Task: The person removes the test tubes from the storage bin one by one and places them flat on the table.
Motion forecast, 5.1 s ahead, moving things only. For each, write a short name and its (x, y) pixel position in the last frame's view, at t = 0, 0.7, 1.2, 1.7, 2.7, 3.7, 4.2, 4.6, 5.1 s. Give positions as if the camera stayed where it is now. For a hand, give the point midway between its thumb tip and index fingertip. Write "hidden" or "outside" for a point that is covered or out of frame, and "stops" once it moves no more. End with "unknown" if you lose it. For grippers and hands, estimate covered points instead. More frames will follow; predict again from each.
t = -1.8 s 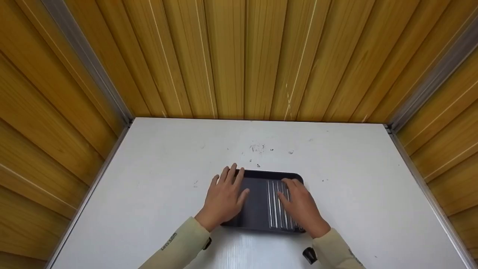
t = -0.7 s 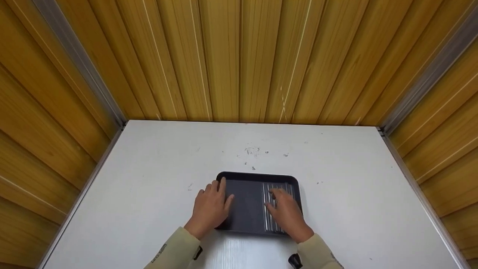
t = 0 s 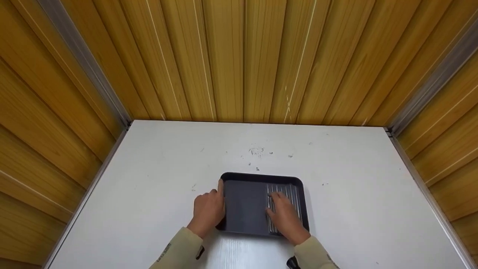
clear test tube: (269, 208) (267, 209) (263, 206) (263, 203) (279, 193) (305, 193) (307, 197) (308, 198) (306, 201)
left hand: (226, 192) (222, 195) (221, 195) (222, 195) (221, 196) (220, 193) (218, 195) stops
right hand: (271, 204) (267, 205) (263, 206) (263, 205) (277, 193) (304, 191) (308, 192) (312, 193) (311, 197)

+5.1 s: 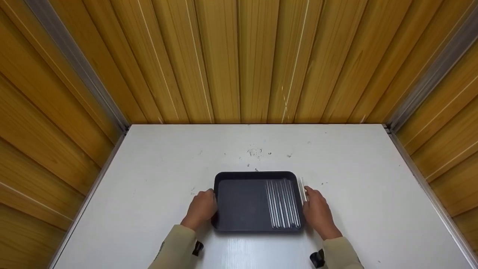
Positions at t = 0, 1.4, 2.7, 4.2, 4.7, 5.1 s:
right hand: (311, 197) (309, 195) (283, 196) (270, 203) (266, 204) (263, 206)

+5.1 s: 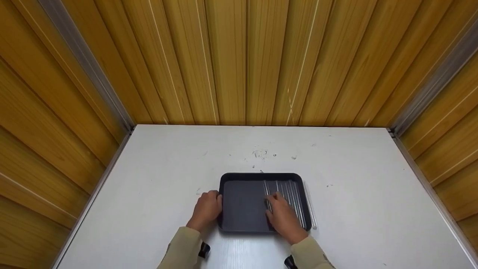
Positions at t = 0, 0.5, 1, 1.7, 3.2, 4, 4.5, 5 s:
clear test tube: (269, 204) (269, 205) (270, 202) (276, 198) (302, 193) (312, 194) (315, 198) (318, 202)
right hand: (269, 207) (271, 209) (271, 207) (276, 202) (301, 197) (313, 198) (316, 201) (319, 205)

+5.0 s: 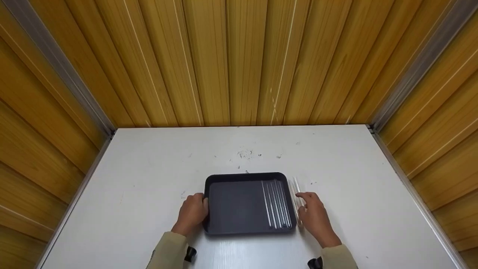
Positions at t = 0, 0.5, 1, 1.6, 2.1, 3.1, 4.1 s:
right hand: (302, 202) (303, 204) (303, 205) (302, 203) (302, 203) (294, 200) (268, 201)

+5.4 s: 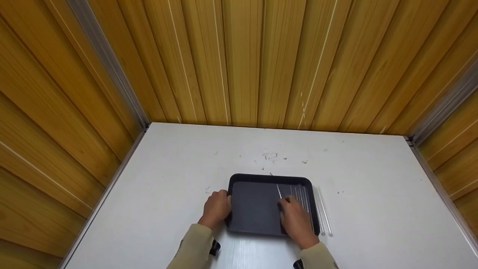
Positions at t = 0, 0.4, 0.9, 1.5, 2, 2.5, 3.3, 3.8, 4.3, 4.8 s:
clear test tube: (283, 206) (283, 206) (284, 201) (303, 202) (321, 205) (331, 210) (330, 211) stops
right hand: (285, 209) (284, 208) (286, 206) (304, 204) (321, 208) (330, 212) stops

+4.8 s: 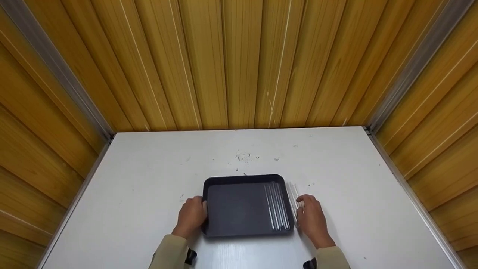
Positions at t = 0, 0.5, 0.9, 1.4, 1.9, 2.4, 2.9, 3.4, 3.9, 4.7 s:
right hand: (303, 207) (297, 202) (286, 200) (274, 205) (270, 208) (267, 209) (265, 210) (264, 211) (265, 210) (270, 208)

